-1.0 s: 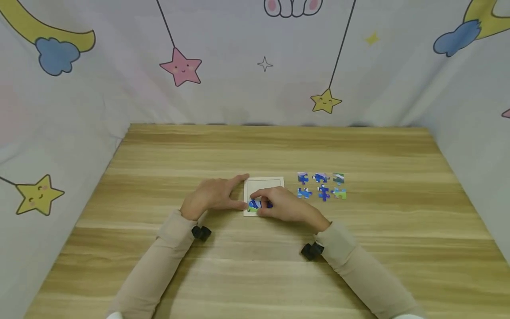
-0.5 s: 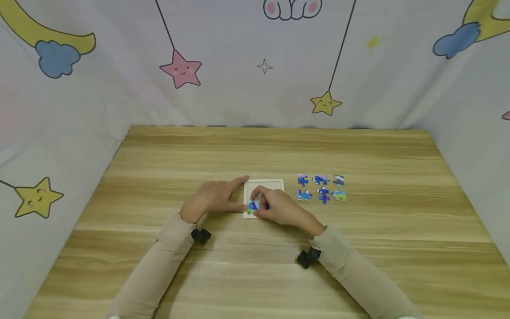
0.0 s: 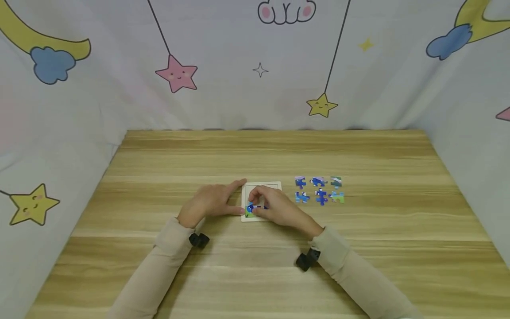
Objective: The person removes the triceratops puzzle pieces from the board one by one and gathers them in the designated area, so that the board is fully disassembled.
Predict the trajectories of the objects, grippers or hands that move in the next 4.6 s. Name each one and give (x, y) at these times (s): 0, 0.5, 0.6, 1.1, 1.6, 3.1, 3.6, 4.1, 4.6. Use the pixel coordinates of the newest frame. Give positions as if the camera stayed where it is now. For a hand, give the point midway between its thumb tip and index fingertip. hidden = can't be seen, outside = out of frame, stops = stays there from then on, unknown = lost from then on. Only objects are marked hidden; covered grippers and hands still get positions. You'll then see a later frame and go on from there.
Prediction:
light blue and green puzzle piece: (250, 210) (252, 207) (255, 205) (276, 205) (299, 212) hidden hidden hidden (303, 216)
dark blue puzzle piece: hidden (263, 212) (263, 212) (263, 212) (263, 212) (261, 212) (261, 212) (271, 209) (299, 206)
right hand: (248, 205) (249, 201) (252, 199) (273, 197) (296, 203) (261, 212) (259, 210) (273, 205) (298, 202)

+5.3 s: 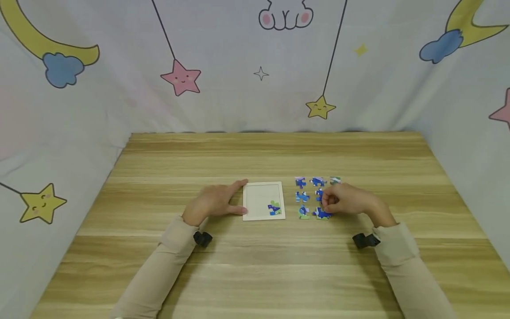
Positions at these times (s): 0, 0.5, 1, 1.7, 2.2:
dark blue and green puzzle piece: (274, 208) (274, 208) (274, 208) (274, 212) (305, 198)
right hand: (320, 209) (314, 204) (279, 206) (269, 205) (304, 193)

